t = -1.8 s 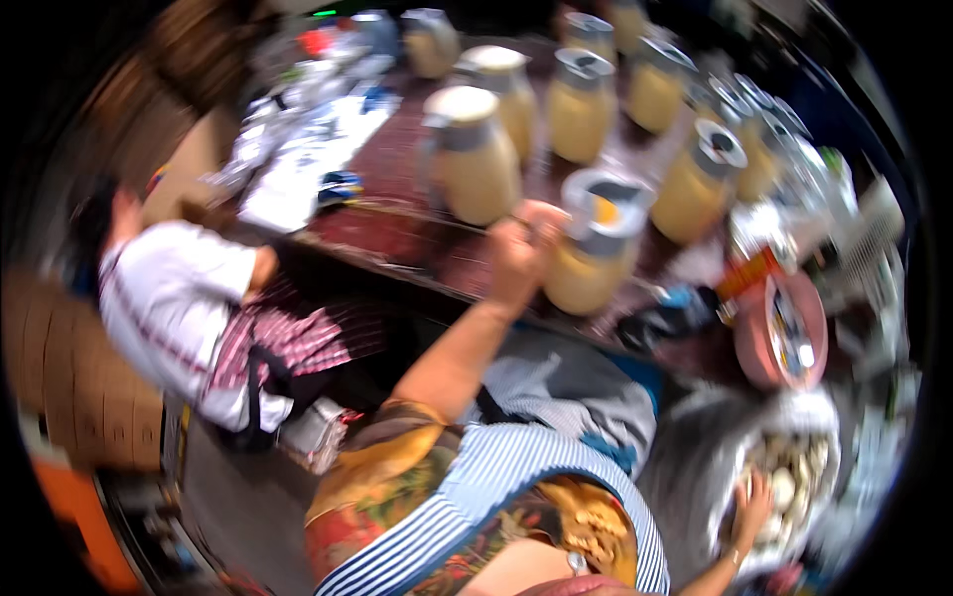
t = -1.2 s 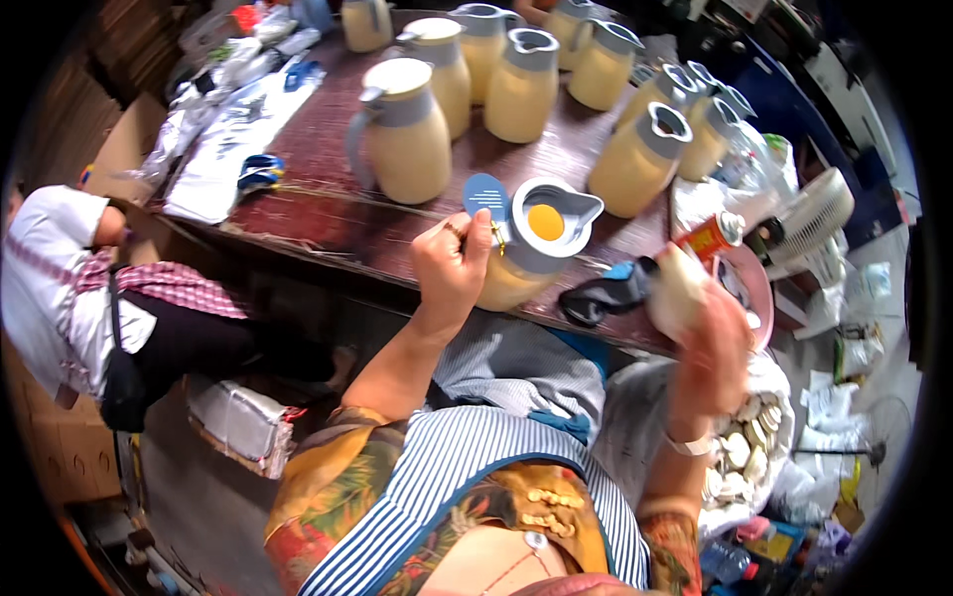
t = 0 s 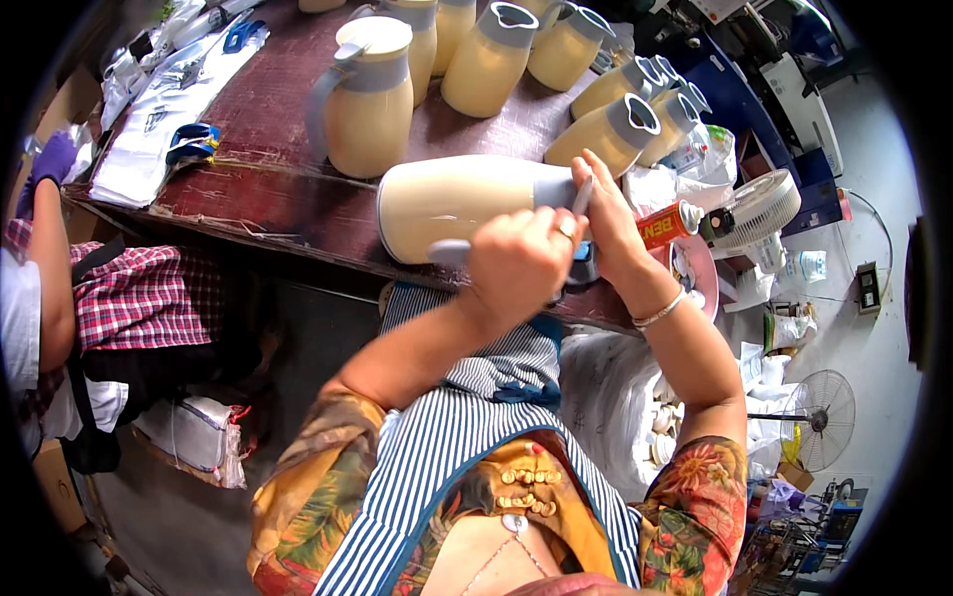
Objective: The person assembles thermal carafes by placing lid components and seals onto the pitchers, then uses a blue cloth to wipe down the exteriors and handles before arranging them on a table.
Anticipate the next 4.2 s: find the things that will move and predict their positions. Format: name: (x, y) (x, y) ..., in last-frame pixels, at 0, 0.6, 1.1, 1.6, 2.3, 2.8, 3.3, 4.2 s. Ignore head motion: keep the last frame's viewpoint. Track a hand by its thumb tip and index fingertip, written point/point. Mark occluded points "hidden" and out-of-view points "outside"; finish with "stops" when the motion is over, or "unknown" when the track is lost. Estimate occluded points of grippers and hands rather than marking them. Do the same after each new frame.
cream carafe with grey handle: (476, 212) (392, 161) (173, 182) stops
cream carafe with grey handle: (488, 60) (488, 60) (479, 148) (520, 226) (492, 213) (492, 213) (492, 213) (484, 203)
white carafe lid: (593, 216) (398, 99) (132, 141) stops
round blue tag with gold string: (581, 198) (325, 118) (124, 195) stops
round blue tag with gold string: hidden hidden hidden hidden (703, 317) (499, 379) (453, 357) hidden
left hand: (591, 215)/(568, 219) (328, 143)/(328, 163) (435, 139)/(391, 97) (517, 228)/(511, 243) (578, 378)/(595, 332) (502, 399)/(506, 358) (449, 351)/(453, 336) (443, 239)/(457, 217)
right hand: (586, 162)/(584, 152) (480, 51)/(495, 26) (549, 141)/(540, 116) (668, 295)/(668, 289) (713, 310)/(714, 303) (526, 359)/(533, 347) (478, 355)/(479, 341) (473, 290)/(486, 230)

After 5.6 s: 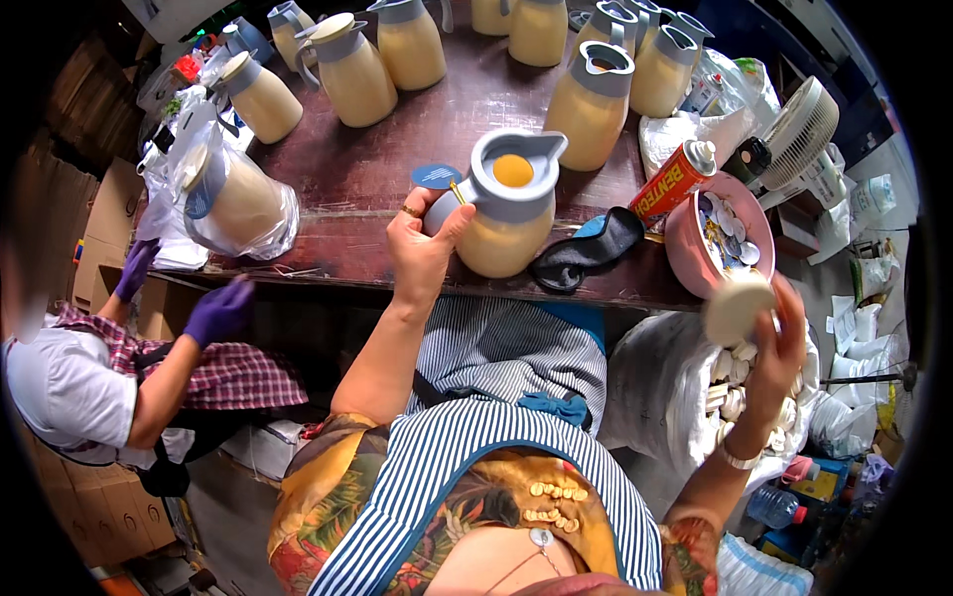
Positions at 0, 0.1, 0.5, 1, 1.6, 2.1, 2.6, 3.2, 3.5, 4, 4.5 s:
cream carafe with grey handle: (506, 206) (513, 233) (477, 240) (487, 209) (492, 227) (451, 202) (488, 157) (510, 136) (519, 141) (487, 142) (484, 136)
white carafe lid: (739, 311) (639, 237) (455, 186) (542, 142) (469, 178) (544, 220) (483, 113) (504, 87) (525, 93) (488, 99) (449, 83)
blue and black cloth: (587, 250) (587, 250) (587, 250) (587, 250) hidden hidden (583, 250) (581, 229) (581, 239) (566, 274) (521, 261)
round blue tag with gold string: (436, 177) (450, 185) (445, 170) (469, 188) (473, 197) (477, 206) (445, 163) (486, 129) (503, 141) (468, 151) (429, 126)
left hand: (474, 207)/(457, 194) (483, 233)/(465, 217) (480, 223)/(460, 202) (507, 205)/(472, 181) (502, 230)/(471, 217) (474, 267)/(472, 245) (506, 195)/(504, 201) (544, 122)/(550, 154) (562, 136)/(565, 170) (528, 153)/(527, 186) (473, 107)/(496, 136)
right hand: (762, 314)/(775, 282) (679, 228)/(671, 174) (494, 224)/(447, 163) (524, 99)/(519, 122) (482, 230)/(468, 154) (580, 103)/(567, 95) (573, 260)/(574, 245) (547, 217)/(547, 198) (562, 192)/(553, 195) (603, 219)/(611, 218) (505, 209)/(504, 185)

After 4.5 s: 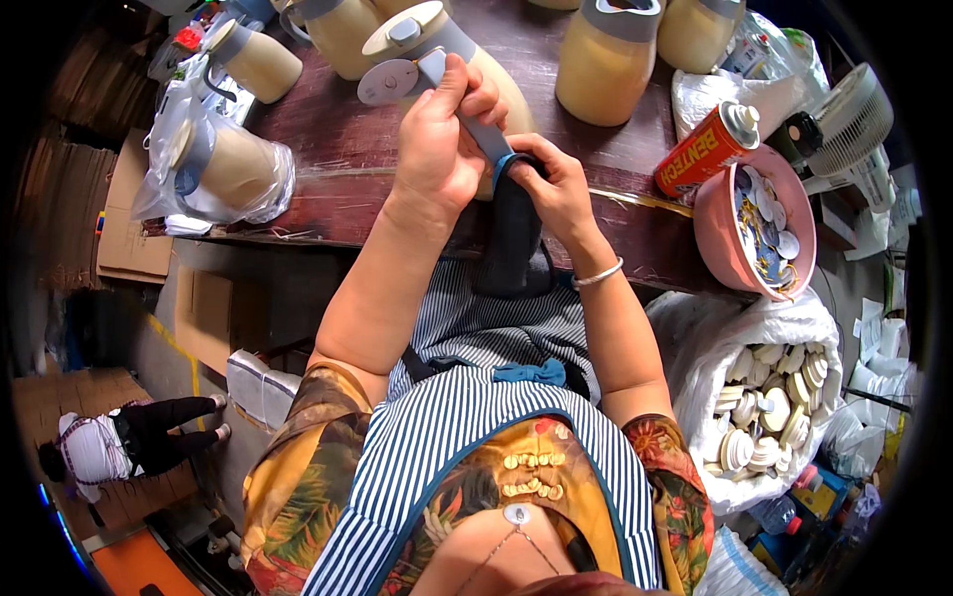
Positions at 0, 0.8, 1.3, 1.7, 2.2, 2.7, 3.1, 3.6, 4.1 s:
cream carafe with grey handle: (465, 86) (471, 96) (438, 92) (316, 83) stops
cream carafe with grey handle: (606, 63) (606, 63) (606, 63) (606, 63) (462, 44) (479, 84) (522, 109) (465, 75) (445, 37)
cream carafe with grey handle: hidden hidden hidden (560, 8) (560, 8) (560, 8) (560, 8) (560, 8) (543, 20)
white carafe lid: (405, 30) (406, 43) (410, 27) (269, 41) stops
blue and black cloth: (514, 231) (509, 228) (572, 241) (574, 185) (561, 220) (550, 223) (533, 212) (524, 196) (543, 152)
round blue tag with gold string: (387, 82) (393, 95) (368, 80) hidden hidden hidden hidden hidden hidden
left hand: (441, 54)/(470, 86) (467, 68)/(499, 104) (419, 85)/(414, 128) (293, 90)/(255, 99) (419, 34)/(385, 39) (444, 67)/(457, 89) (453, 40)/(475, 65) (450, 89)/(461, 134) (322, 33)/(312, 21)
right hand: (499, 169)/(498, 141) (528, 171)/(515, 152) (612, 175)/(611, 166) (622, 104)/(626, 95) (599, 187)/(601, 181) (577, 203)/(578, 190) (523, 167)/(527, 138) (530, 125)/(530, 133) (556, 94)/(554, 73)

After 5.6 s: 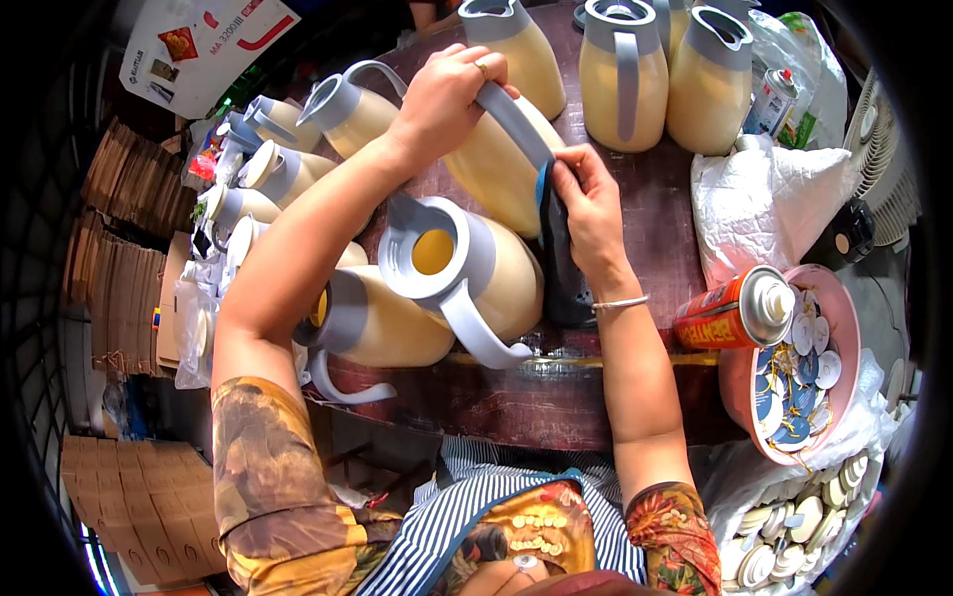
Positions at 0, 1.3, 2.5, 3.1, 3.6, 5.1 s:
cream carafe with grey handle: (499, 161) (429, 243) stops
cream carafe with grey handle: (357, 116) (392, 127) (444, 152) (439, 118) stops
cream carafe with grey handle: (622, 77) (622, 77) (622, 77) (597, 114) (563, 208) (563, 208)
cream carafe with grey handle: (517, 57) (517, 57) (517, 57) (517, 57) (531, 60) (538, 126)
blue and black cloth: (560, 253) (563, 287) (574, 237) (587, 237) (592, 282) (562, 255)
left hand: (487, 92)/(494, 84) (396, 92)/(393, 76) (420, 165)/(436, 135) (630, 160)/(650, 160) outside (522, 143)/(488, 116)
right hand: (550, 158)/(546, 164) (574, 244)/(573, 234) (637, 171)/(624, 161) (641, 197)/(627, 196) (629, 228)/(612, 226) (587, 187)/(573, 189)

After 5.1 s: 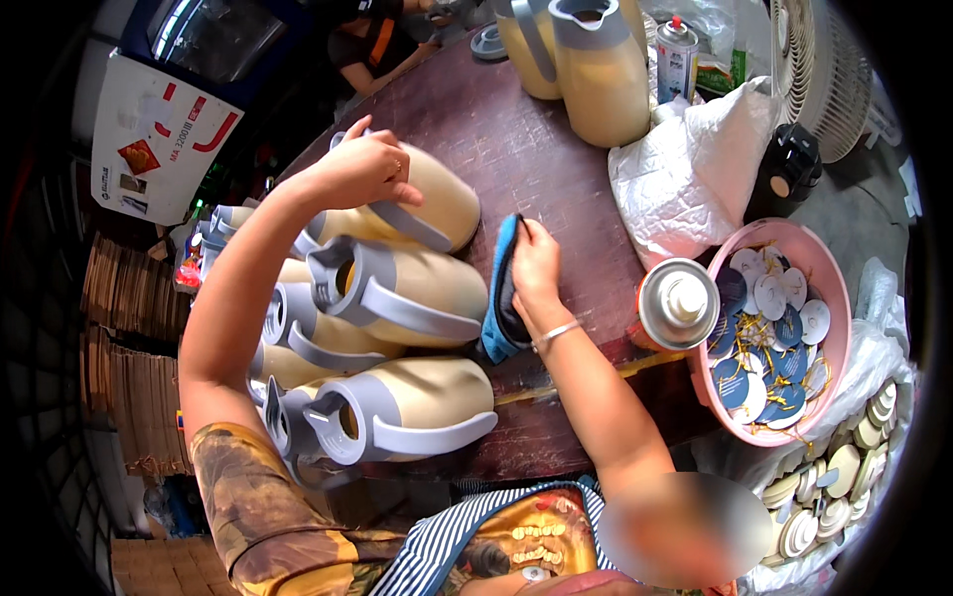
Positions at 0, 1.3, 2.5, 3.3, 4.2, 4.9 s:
cream carafe with grey handle: (420, 197) (373, 189) stops
cream carafe with grey handle: (530, 45) (490, 170) (507, 256) hidden (519, 281) (519, 281)
blue and black cloth: (503, 295) (511, 271) (524, 344) (554, 450) stops
round blue tag with gold string: hidden hidden hidden hidden (520, 462) (465, 487)
left hand: (426, 208)/(394, 191) (464, 159)/(487, 132) (460, 270)/(491, 257) (411, 519)/(386, 520) (423, 514)/(446, 479) (458, 494)/(449, 486)
right hand: (515, 220)/(502, 226) (531, 208)/(525, 197) (540, 297)/(540, 289) (632, 189)/(624, 170) (534, 466)/(523, 454) (498, 488)/(494, 478)

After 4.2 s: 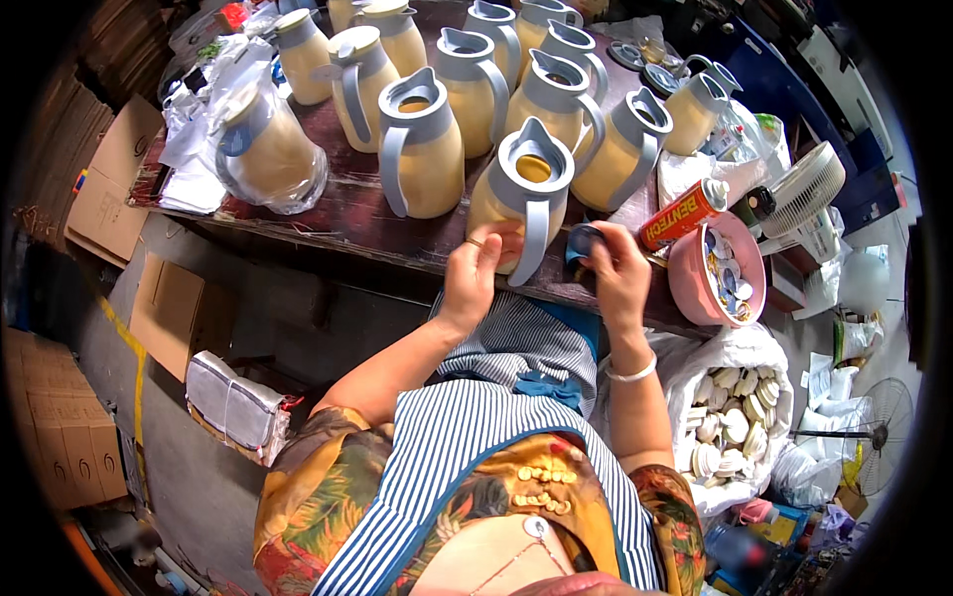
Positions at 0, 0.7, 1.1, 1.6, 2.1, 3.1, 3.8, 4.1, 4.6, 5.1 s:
cream carafe with grey handle: (521, 201) (521, 201) (521, 201) (493, 200) (528, 213) (526, 244) (531, 265) (524, 287) (530, 275) (507, 250)
white carafe lid: hidden hidden hidden hidden hidden (546, 194) (576, 234) (589, 273) (593, 258) (589, 236)
round blue tag with gold string: (585, 241) (532, 246) (497, 214) (489, 196) (483, 182) hidden (508, 186) (529, 207) (534, 213) (541, 234)
left hand: (504, 242)/(522, 230) (514, 255)/(512, 242) (480, 201)/(495, 193) (480, 190)/(500, 201) (517, 218)/(469, 156) (508, 234)/(494, 193) (529, 261)/(516, 217) (531, 273)/(532, 233) (541, 282)/(532, 242) (556, 277)/(545, 243)
right hand: (596, 246)/(594, 233) (567, 251)/(572, 239) (582, 216)/(579, 202) (500, 255)/(519, 189) (579, 256)/(595, 201) (545, 194)/(529, 126) (589, 294)/(568, 175) (584, 315)/(555, 233) (582, 305)/(565, 219) (568, 221)/(590, 155)

